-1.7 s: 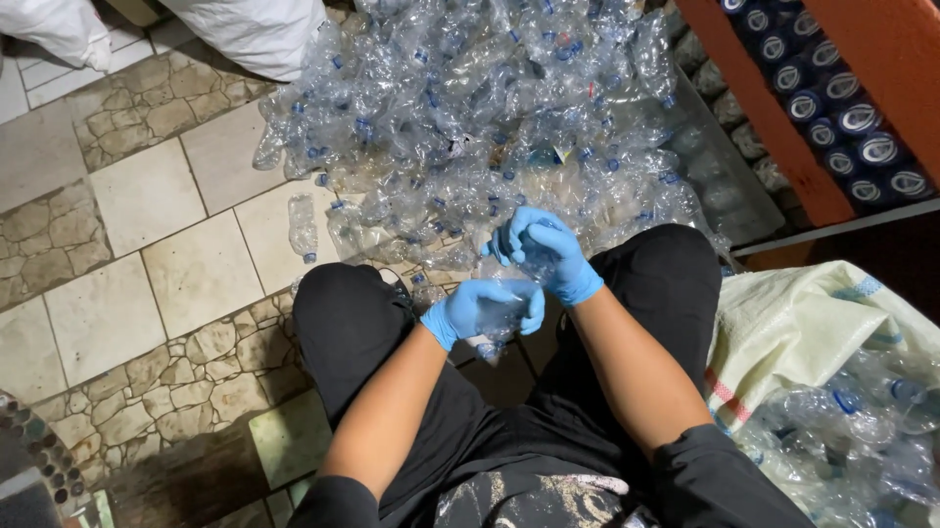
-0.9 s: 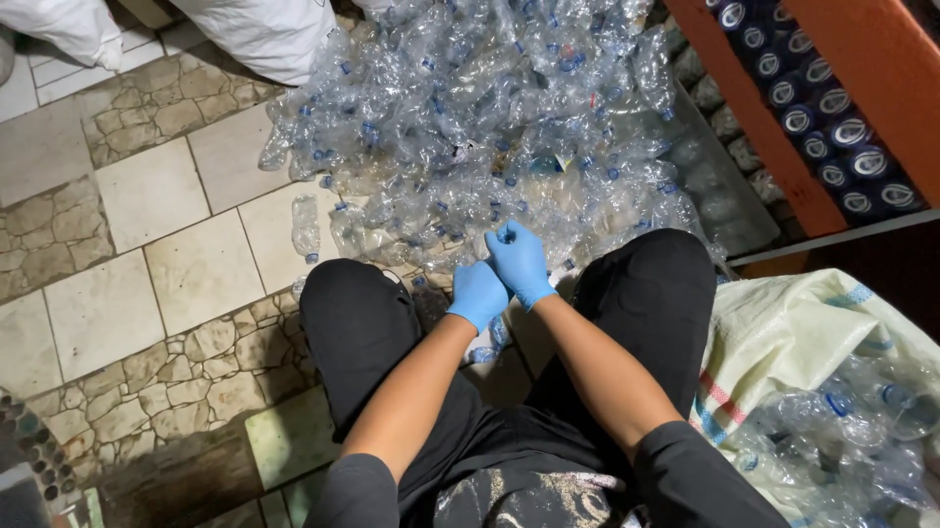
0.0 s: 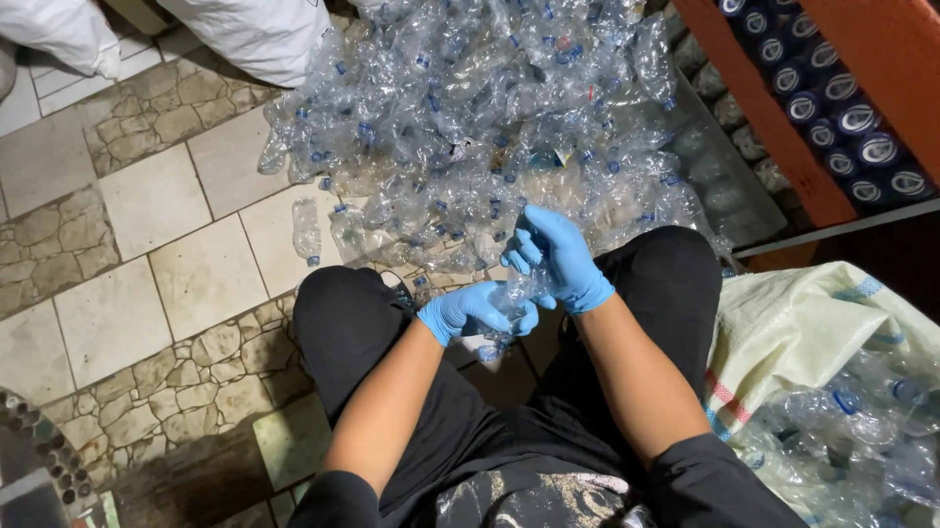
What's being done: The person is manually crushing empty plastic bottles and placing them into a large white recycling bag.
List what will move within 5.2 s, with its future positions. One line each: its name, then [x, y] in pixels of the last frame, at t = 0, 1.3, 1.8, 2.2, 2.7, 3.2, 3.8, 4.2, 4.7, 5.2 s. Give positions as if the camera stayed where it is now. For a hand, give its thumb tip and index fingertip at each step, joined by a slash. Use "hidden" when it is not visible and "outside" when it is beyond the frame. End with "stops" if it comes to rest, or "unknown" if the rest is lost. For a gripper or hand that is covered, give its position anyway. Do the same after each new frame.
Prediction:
small clear plastic bottle with blue neck ring: [517, 293] [502, 252] [494, 257] [494, 245] [513, 233] [929, 287] [889, 319] hidden hidden hidden
larger clear plastic bottle with blue neck: hidden hidden hidden hidden hidden hidden hidden hidden [498, 214] [504, 233]
left hand: [506, 334]/[537, 304] [520, 271]/[509, 255] [509, 282]/[504, 272] [503, 265]/[495, 245] [522, 267]/[520, 241] [522, 279]/[521, 260] [519, 278]/[514, 263] [479, 214]/[479, 201] [440, 196]/[424, 188] [432, 213]/[420, 211]
right hand: [531, 203]/[530, 239] [510, 205]/[496, 181] [497, 251]/[489, 223] [478, 241]/[488, 226] [507, 230]/[519, 207] outside outside [817, 210]/[842, 173] [492, 219]/[505, 202] [496, 246]/[509, 224]

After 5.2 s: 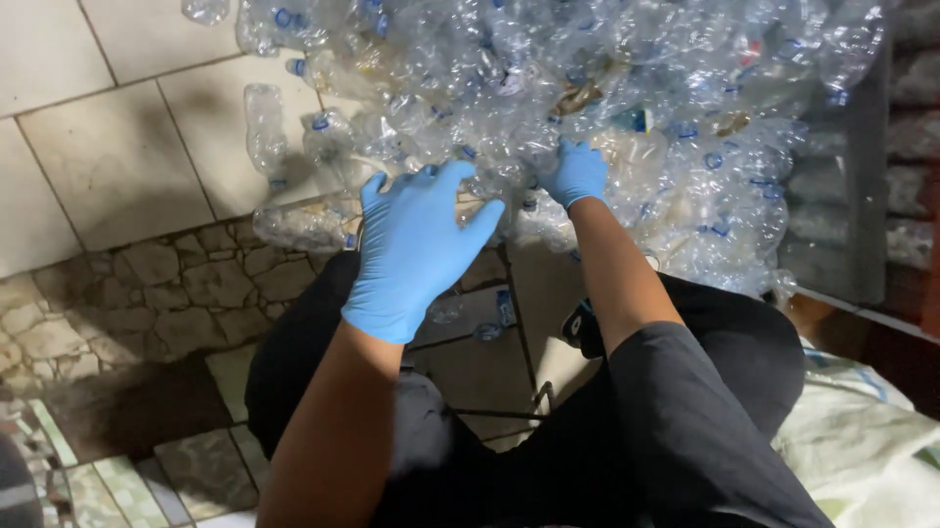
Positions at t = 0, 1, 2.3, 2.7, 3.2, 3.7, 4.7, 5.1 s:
larger clear plastic bottle with blue neck: [549, 155] [595, 275] [589, 302] [584, 313] [574, 256] [564, 245] [635, 134] [630, 114]
left hand: [494, 207]/[468, 178] [597, 325]/[597, 304] [610, 353]/[601, 352] [605, 384]/[607, 382] [585, 317]/[578, 316] [563, 291]/[569, 283] [590, 288]/[578, 232] [580, 280]/[581, 234]
right hand: [535, 173]/[560, 143] [596, 265]/[594, 236] [658, 318]/[610, 250] [651, 320]/[595, 253] [592, 273]/[591, 241] [580, 270]/[577, 232] [608, 269]/[663, 204] [608, 263]/[659, 199]

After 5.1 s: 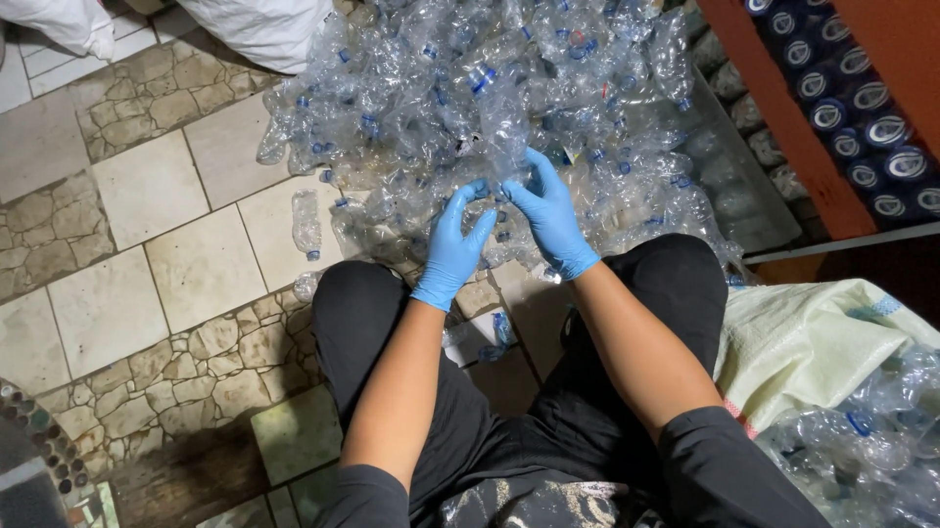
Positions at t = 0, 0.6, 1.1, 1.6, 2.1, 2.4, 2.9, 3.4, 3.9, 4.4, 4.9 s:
larger clear plastic bottle with blue neck: [499, 129] [585, 130] outside [910, 392] [910, 392] hidden hidden hidden hidden hidden hidden
small crumpled clear plastic bottle: hidden hidden hidden hidden hidden hidden hidden [484, 251] [484, 236] [484, 219] [495, 240]
left hand: [494, 214]/[486, 187] [500, 229]/[496, 203] [490, 224]/[497, 201] [489, 232]/[490, 216] [493, 230]/[496, 211] [491, 233]/[496, 215] [444, 171]/[449, 153] [435, 168]/[432, 153] [451, 178]/[451, 177] [454, 217]/[462, 171] [506, 235]/[512, 228]
right hand: [498, 189]/[515, 151] [577, 189]/[596, 158] outside outside outside outside [542, 169]/[540, 146] [492, 247]/[495, 233] [484, 244]/[480, 230] [487, 204]/[486, 204] [522, 185]/[513, 167]

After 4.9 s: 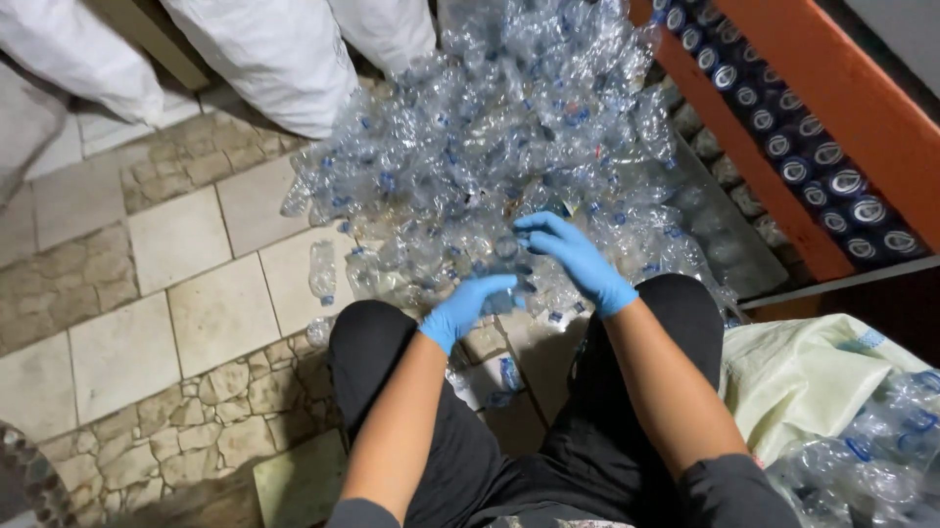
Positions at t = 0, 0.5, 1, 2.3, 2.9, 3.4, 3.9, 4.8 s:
small crumpled clear plastic bottle: [502, 287] [503, 287] [513, 306] [518, 299] [519, 338] [515, 309] [500, 303] [492, 278]
left hand: [513, 282]/[519, 277] [522, 329]/[523, 310] [546, 326]/[544, 324] [536, 321]/[527, 320] [522, 341]/[537, 345] [526, 328]/[529, 314] [495, 319]/[497, 328] [503, 296]/[502, 289]
right hand: [529, 236]/[520, 221] [495, 303]/[493, 277] [510, 275]/[489, 271] [501, 247]/[496, 250] [568, 220]/[541, 274] [525, 224]/[520, 269] [512, 247]/[502, 279] [483, 280]/[479, 267]

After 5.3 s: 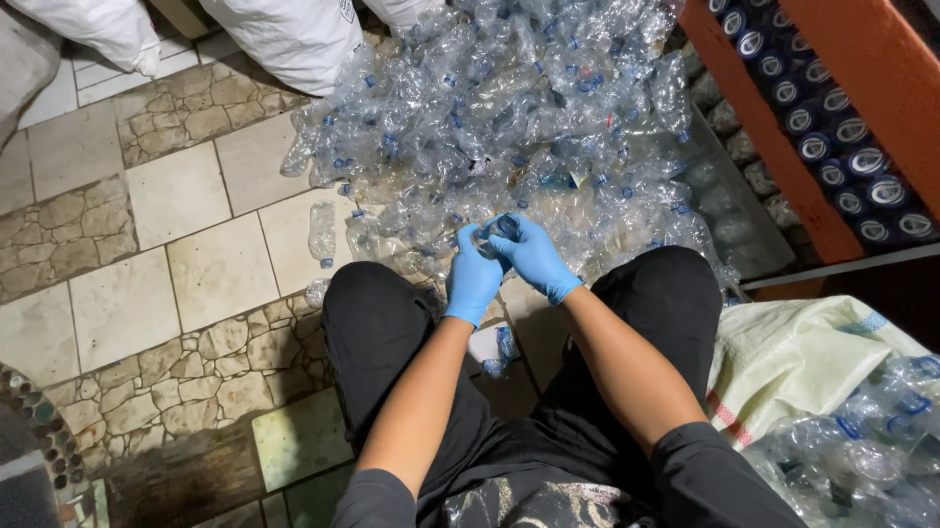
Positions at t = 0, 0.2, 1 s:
small crumpled clear plastic bottle: [493, 238] [502, 239] outside
left hand: [490, 240]/[478, 230] [516, 264]/[489, 228] [516, 315]/[512, 296]
right hand: [485, 238]/[488, 230] [494, 242]/[499, 227] outside

